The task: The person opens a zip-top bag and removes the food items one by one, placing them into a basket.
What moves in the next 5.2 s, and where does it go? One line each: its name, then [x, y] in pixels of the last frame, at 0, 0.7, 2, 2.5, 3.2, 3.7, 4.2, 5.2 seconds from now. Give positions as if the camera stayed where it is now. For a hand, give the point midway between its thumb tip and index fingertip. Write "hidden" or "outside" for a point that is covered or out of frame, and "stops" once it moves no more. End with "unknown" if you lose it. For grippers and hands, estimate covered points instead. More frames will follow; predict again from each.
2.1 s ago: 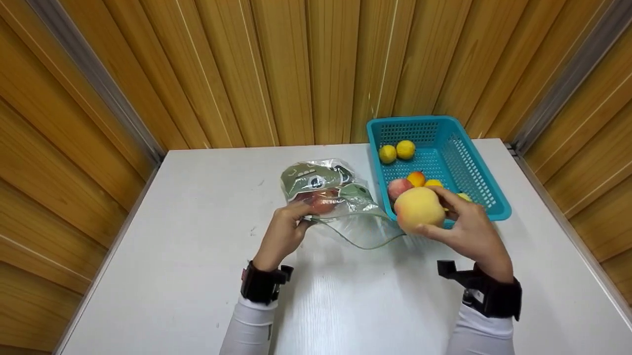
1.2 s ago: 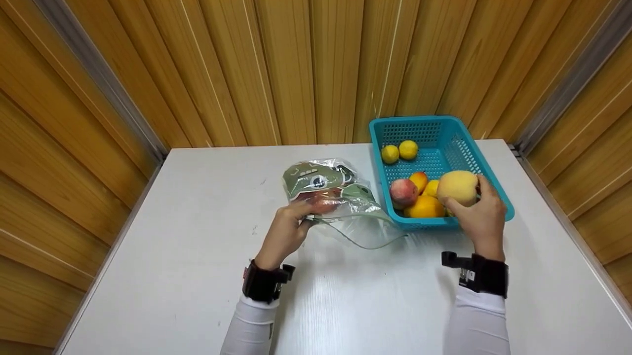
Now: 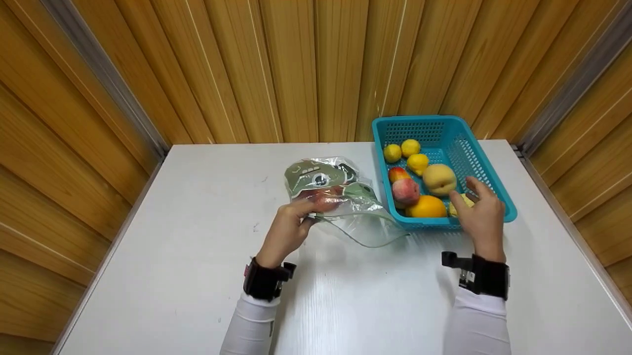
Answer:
red and yellow peach: [327, 199] [327, 199] [327, 199] [325, 201] [326, 202] [336, 206] [346, 216] [374, 227]
right hand: [464, 187] [391, 227] [337, 214] [323, 209] [326, 202] [332, 203] [344, 216] [376, 228]

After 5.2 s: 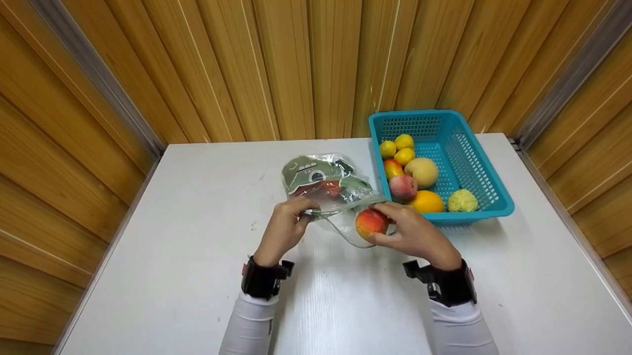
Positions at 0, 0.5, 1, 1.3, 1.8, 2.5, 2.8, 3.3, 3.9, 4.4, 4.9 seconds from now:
red and yellow peach: [371, 223] [403, 214] [438, 188] [449, 185] stops
right hand: [374, 224] [409, 212] [446, 185] [454, 182] [457, 185] [436, 186] [413, 208] [370, 230] [352, 222] stops

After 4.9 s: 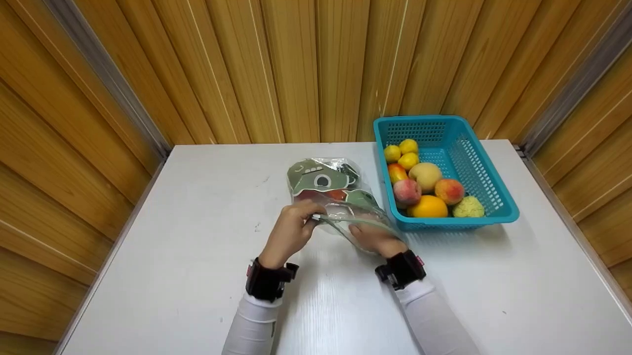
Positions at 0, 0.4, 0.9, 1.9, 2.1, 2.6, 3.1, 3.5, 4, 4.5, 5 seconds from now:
orange carrot with green top: [338, 195] [338, 197] [343, 203] [358, 224] [363, 224] [384, 223] [409, 214] [421, 188] [455, 170] [465, 172] [460, 175]
right hand: [356, 224] [356, 224] [358, 223] [383, 224] [394, 222] [428, 219] [464, 211] [478, 195] [490, 182] [484, 187] [476, 187]

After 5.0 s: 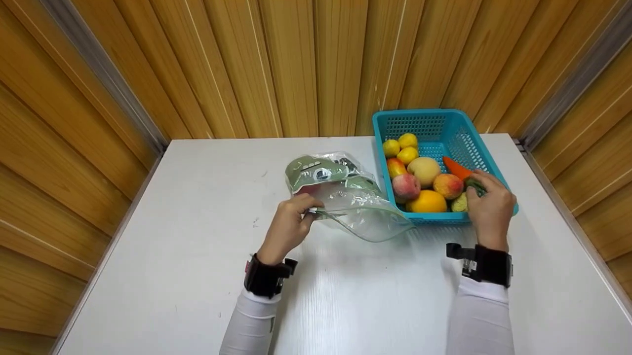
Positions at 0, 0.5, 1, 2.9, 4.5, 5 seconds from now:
right hand: [476, 182] [419, 203] [371, 228] [339, 188] unknown

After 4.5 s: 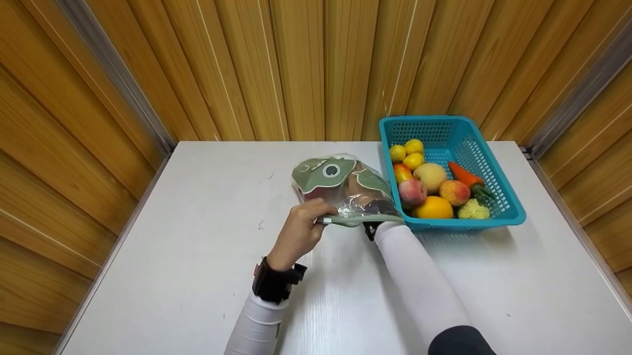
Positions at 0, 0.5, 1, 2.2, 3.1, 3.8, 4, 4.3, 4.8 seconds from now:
dark green avocado: hidden hidden [355, 205] [377, 227] [409, 232] [454, 194] [460, 181] [465, 163] [459, 159]

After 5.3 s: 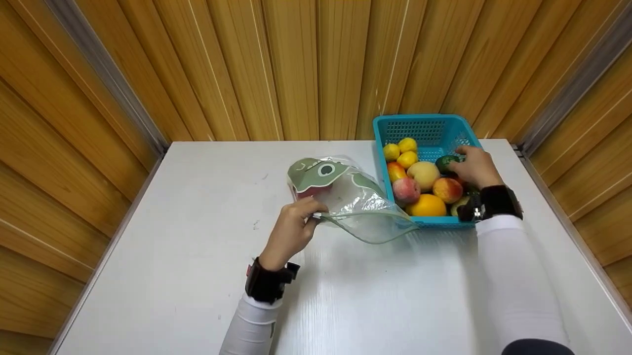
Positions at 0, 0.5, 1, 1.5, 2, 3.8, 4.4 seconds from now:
dark green avocado: [447, 164] [428, 155] stops
right hand: [458, 160] [449, 157] [407, 193] [387, 221] [371, 236] [333, 200] [322, 187]

